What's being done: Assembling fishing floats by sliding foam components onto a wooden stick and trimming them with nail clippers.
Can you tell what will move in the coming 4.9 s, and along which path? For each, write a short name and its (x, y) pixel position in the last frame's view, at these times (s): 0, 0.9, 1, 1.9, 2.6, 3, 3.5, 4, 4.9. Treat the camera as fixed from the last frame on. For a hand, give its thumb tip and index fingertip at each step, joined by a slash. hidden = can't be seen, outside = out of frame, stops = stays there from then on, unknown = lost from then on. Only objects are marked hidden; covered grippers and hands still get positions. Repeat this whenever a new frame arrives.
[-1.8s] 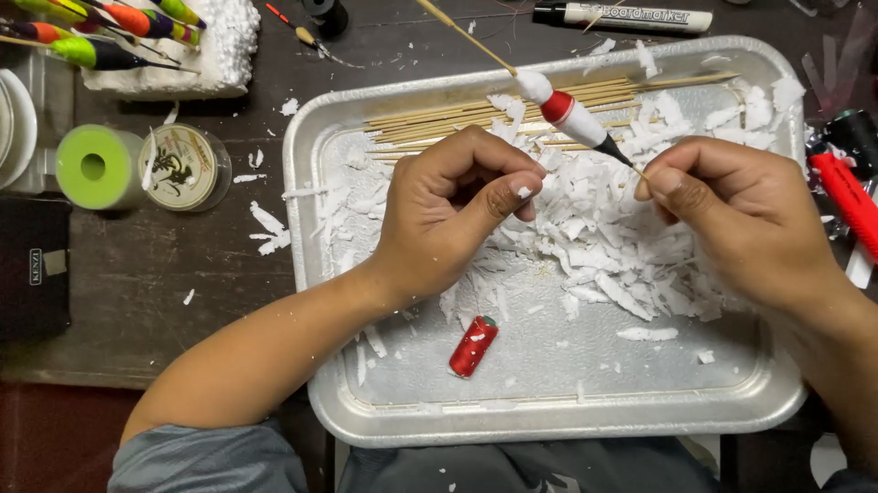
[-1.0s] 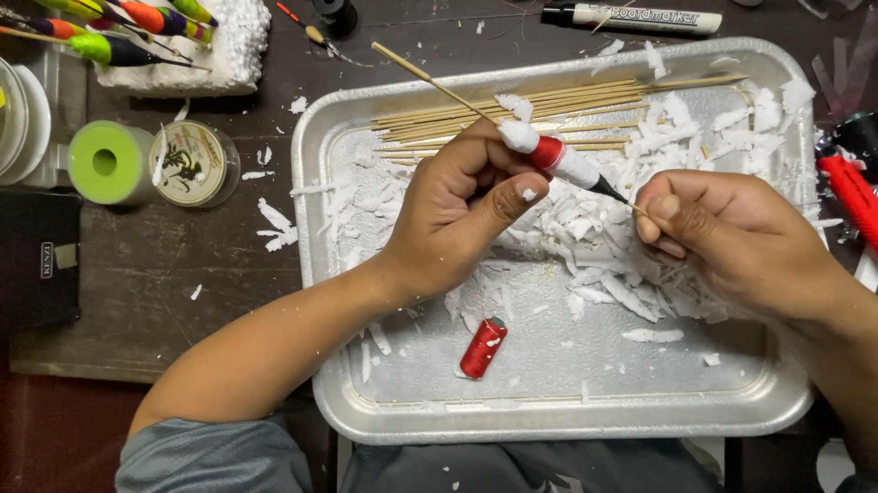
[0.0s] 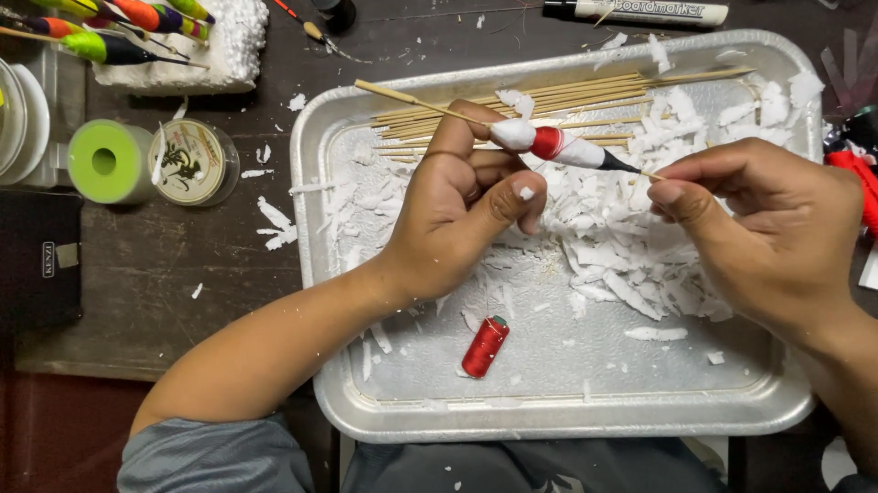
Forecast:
white foam float with red band on a wooden stick: (551, 144) (553, 146) (552, 146) (550, 141) (546, 153) (544, 149) (545, 152) (546, 153) (534, 159)
red thread spool: (484, 348) (484, 348) (484, 348) (484, 348) (484, 348) (484, 348) (484, 348) (484, 348) (541, 316)
left hand: (533, 181)/(525, 145) (533, 184)/(550, 160) (531, 182)/(545, 163) (532, 181)/(538, 178) (539, 175)/(554, 137) (538, 171)/(554, 125) (537, 182)/(563, 146) stops
right hand: (652, 183)/(667, 177) (670, 177)/(663, 186) (672, 176)/(665, 189) (675, 177)/(655, 224) (657, 194)/(625, 208) (668, 178)/(682, 173) (678, 174)/(684, 180) (685, 176)/(679, 191) (654, 190)/(674, 181)

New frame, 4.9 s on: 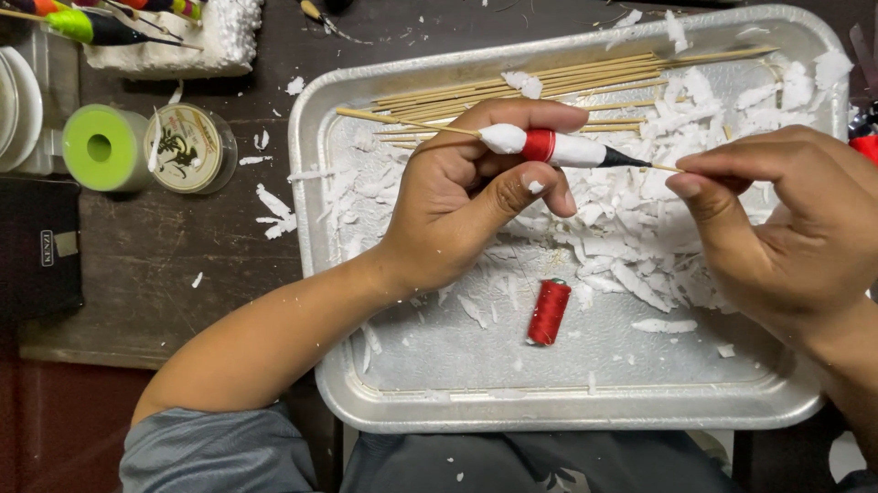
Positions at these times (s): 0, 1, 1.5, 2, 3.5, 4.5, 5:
white foam float with red band on a wooden stick: (543, 145) (566, 108) (563, 125) (558, 129) (547, 135) (562, 129) (561, 127)
red thread spool: (549, 312) (547, 300) (531, 340) (536, 346) (536, 346) (536, 346) (505, 363)
left hand: (547, 170)/(575, 131) (543, 174)/(550, 168) (542, 165)/(568, 136) (546, 171)/(566, 148) (545, 162)/(548, 120) (549, 170)/(582, 198) (551, 184)/(557, 180)
right hand: (670, 178)/(691, 169) (708, 156)/(712, 160) (718, 162)/(711, 174) (714, 157)/(695, 187) (679, 178)/(673, 160) (712, 148)/(707, 162) (712, 146)/(706, 166)

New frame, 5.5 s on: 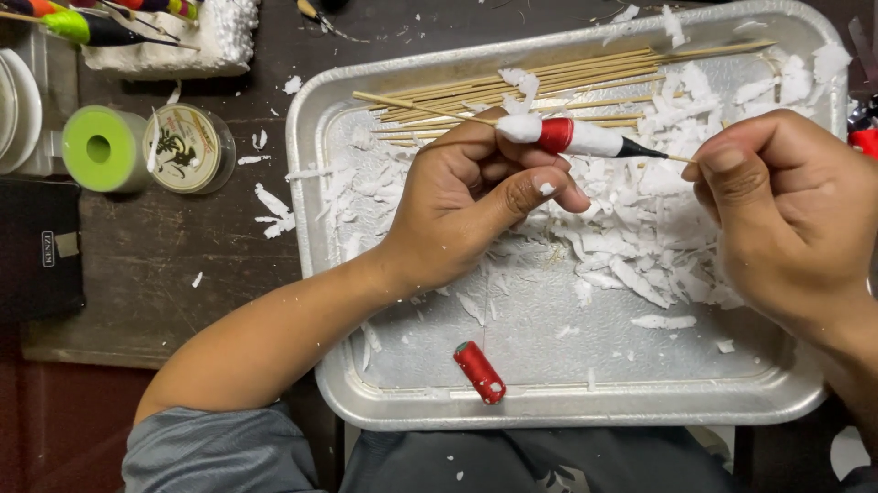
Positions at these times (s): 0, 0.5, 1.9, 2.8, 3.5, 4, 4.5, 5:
white foam float with red band on a wooden stick: (560, 136) (561, 133) (567, 129) (582, 112) (582, 119) (584, 124) (570, 143) (565, 150)
red thread spool: (480, 373) (475, 357) (466, 355) (469, 331) (482, 332) (492, 335) (545, 357) (538, 351)
left hand: (556, 182)/(564, 151) (555, 179)/(556, 169) (555, 174)/(547, 146) (558, 185)/(562, 177) (557, 176)/(562, 174) (555, 176)/(560, 174) (560, 193)/(541, 129) (557, 180)/(582, 126)
right hand: (715, 144)/(697, 175) (715, 135)/(694, 177) (687, 149)/(697, 153) (702, 150)/(690, 170) (704, 151)/(683, 190) (705, 145)/(685, 199) (683, 161)/(673, 227) (675, 169)/(673, 233)

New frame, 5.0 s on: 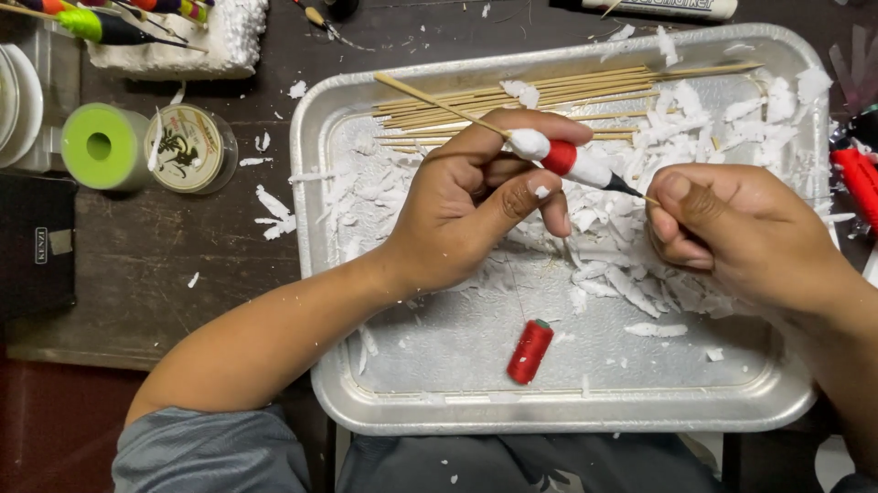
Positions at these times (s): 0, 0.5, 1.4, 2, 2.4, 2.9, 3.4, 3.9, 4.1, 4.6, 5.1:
white foam float with red band on a wooden stick: (562, 157) (568, 135) (564, 138) (569, 141) (558, 152) (573, 134) (578, 130) (576, 137) (576, 140) (584, 136) (572, 161)
red thread spool: (531, 352) (531, 352) (531, 352) (531, 352) (531, 352) (531, 352) (548, 339) (549, 325) (546, 321) (544, 309) (552, 341)
left hand: (555, 185)/(580, 135) (547, 173)/(571, 195) (546, 171)/(557, 149) (545, 173)/(551, 158) (553, 178)/(565, 133) (546, 170)/(544, 155) (553, 179)/(562, 149) (560, 187)/(560, 183) (561, 188)/(563, 182) (559, 190)/(565, 185) (558, 188)/(561, 125)
right hand: (665, 179)/(663, 241) (674, 163)/(679, 167) (673, 168)/(666, 183) (678, 165)/(660, 208) (663, 188)/(640, 231) (692, 152)/(695, 162) (695, 146)/(688, 170) (699, 146)/(683, 185) (699, 146)/(684, 186) (695, 146)/(677, 211) (669, 169)/(668, 231)

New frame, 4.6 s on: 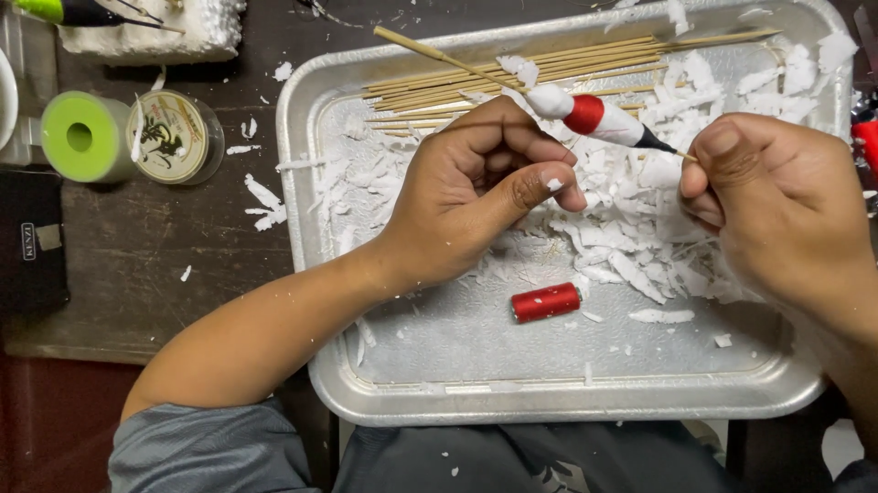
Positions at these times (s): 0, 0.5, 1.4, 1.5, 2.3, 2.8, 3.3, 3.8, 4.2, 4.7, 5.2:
white foam float with red band on a wooden stick: (587, 115) (574, 142) (571, 110) (571, 108) (579, 106) (570, 128) (567, 124) (558, 134) (541, 115) (552, 124) (531, 120)
red thread spool: (545, 303) (553, 337) (545, 349) stops
left hand: (560, 175)/(566, 170) (559, 173)/(562, 104) (548, 157)/(549, 136) (553, 160)/(550, 143) (559, 170)/(559, 161) (558, 175)/(557, 154) (555, 169)/(564, 142) (555, 166)/(560, 122) (546, 144)/(535, 121) (553, 157)/(546, 121) (532, 150)/(531, 126)
right hand: (708, 123)/(687, 194) (678, 149)/(677, 215) (705, 132)/(705, 135) (703, 131)/(704, 136) (698, 143)/(674, 177) (690, 139)/(673, 200) (686, 147)/(673, 209) (673, 158)/(651, 213) (635, 186)/(660, 169) (643, 165)/(672, 170) (757, 180)/(693, 161)

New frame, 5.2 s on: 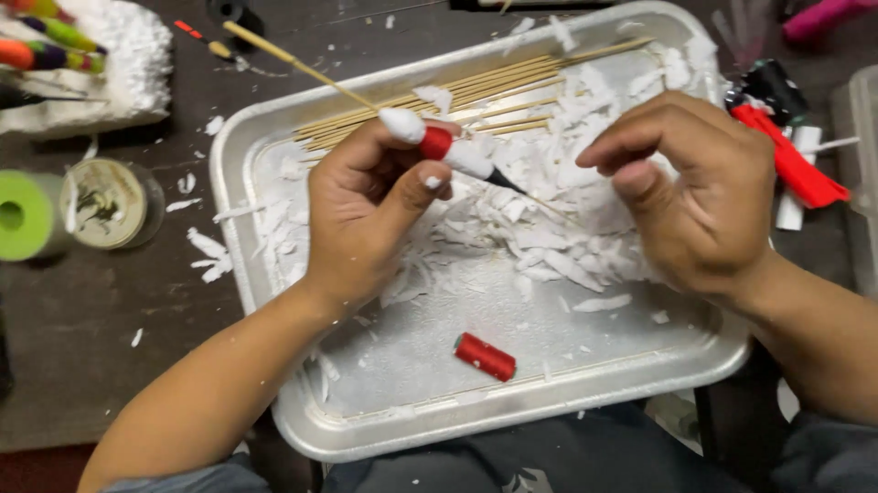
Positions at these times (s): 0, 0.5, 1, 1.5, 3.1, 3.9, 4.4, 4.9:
white foam float with red band on a wooden stick: (439, 145) (403, 146) (426, 136) (448, 133) (460, 160) (486, 181) (491, 188) (502, 203)
red utility knife: (793, 164) (793, 164) (786, 136) (850, 119) (692, 349) stops
metal nail clippers: hidden hidden hidden hidden (828, 121) (638, 184) (602, 220) (590, 228)
left hand: (441, 171)/(443, 150) (406, 167)/(415, 147) (429, 155)/(435, 142) (450, 156)/(457, 137) (459, 189)/(472, 167) (480, 203)/(500, 193) (481, 210)/(509, 195) (494, 225)/(505, 220)
right hand: (626, 177)/(591, 165) (788, 70)/(785, 62) (790, 161)/(804, 122) (848, 153)/(859, 130) (831, 149)/(857, 146) (654, 249)/(665, 89) (592, 274)/(715, 160) (571, 273)/(702, 192)

